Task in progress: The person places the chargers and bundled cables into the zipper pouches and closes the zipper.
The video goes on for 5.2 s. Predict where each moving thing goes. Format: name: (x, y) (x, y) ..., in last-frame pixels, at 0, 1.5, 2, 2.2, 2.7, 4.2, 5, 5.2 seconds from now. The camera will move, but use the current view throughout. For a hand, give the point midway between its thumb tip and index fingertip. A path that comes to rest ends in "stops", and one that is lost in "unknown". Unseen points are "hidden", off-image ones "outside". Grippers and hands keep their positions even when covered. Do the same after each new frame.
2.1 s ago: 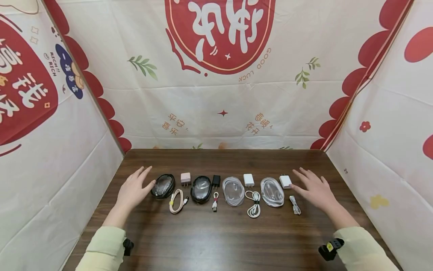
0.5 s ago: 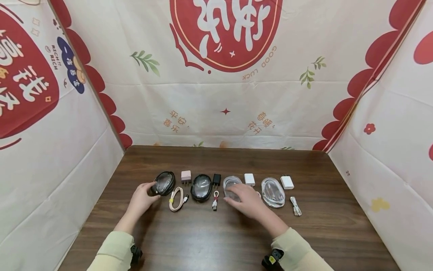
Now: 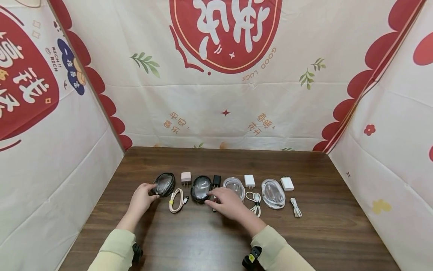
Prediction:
coiled pink cable with yellow tie: (177, 201) (177, 201) (177, 201) (177, 201) (176, 200) (176, 190) (167, 194) (167, 195)
left hand: (164, 191) (160, 183) (155, 183) (155, 183) (155, 182) (156, 187) stops
right hand: (212, 198) (198, 205) (195, 202) (192, 201) (188, 206) (185, 197) (178, 202) (178, 202)

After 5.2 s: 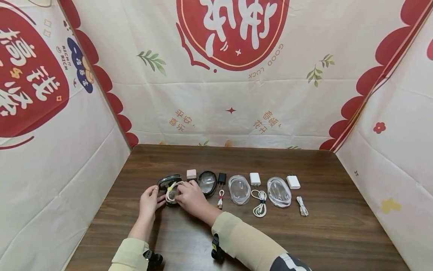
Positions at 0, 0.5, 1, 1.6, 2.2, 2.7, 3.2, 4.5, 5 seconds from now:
right hand: (184, 199) (183, 199) (181, 201) (178, 207) (182, 197) (199, 177) (200, 176) (199, 174) (195, 180)

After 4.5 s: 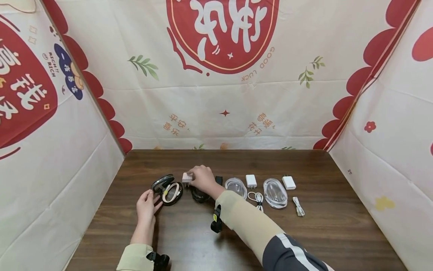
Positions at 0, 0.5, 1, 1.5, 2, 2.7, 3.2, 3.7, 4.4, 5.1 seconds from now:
black oval zipper pouch: (168, 190) (169, 191) (170, 194) (170, 196) (170, 196) (176, 199) stops
pink charger: (187, 178) (182, 183) (176, 194) (178, 195) (177, 197) hidden hidden hidden hidden hidden
left hand: (159, 191) (163, 192) (164, 197) (165, 198) (166, 198) (176, 201) (175, 203) (174, 199) (173, 199) (174, 204)
right hand: (195, 178) (190, 185) (185, 196) (185, 201) (185, 197) (186, 191) (181, 203) unknown

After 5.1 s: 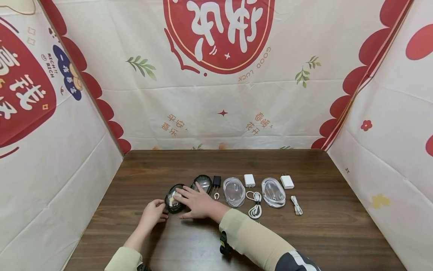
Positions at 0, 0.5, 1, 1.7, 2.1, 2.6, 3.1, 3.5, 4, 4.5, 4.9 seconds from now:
left hand: (172, 203) (173, 202) (167, 198) (168, 192) (168, 191) (167, 192) (167, 193) (167, 191) (173, 197) (178, 205) (178, 204)

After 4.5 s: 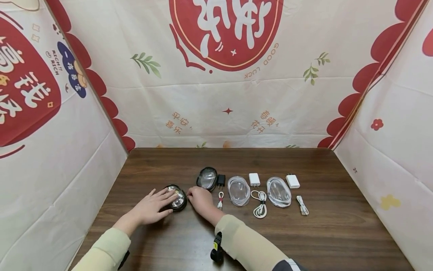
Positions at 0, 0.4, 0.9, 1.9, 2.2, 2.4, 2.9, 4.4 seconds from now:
right hand: (194, 196) (195, 198) (196, 199) (191, 213) (195, 208) (199, 201) (199, 197) (190, 210)

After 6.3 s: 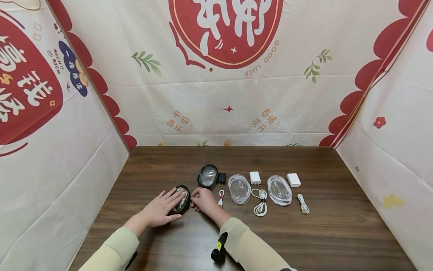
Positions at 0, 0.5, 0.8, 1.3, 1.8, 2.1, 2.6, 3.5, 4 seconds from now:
right hand: (197, 198) (198, 198) (197, 202) (195, 207) (196, 196) (196, 193) (198, 194) (200, 199) (198, 204)

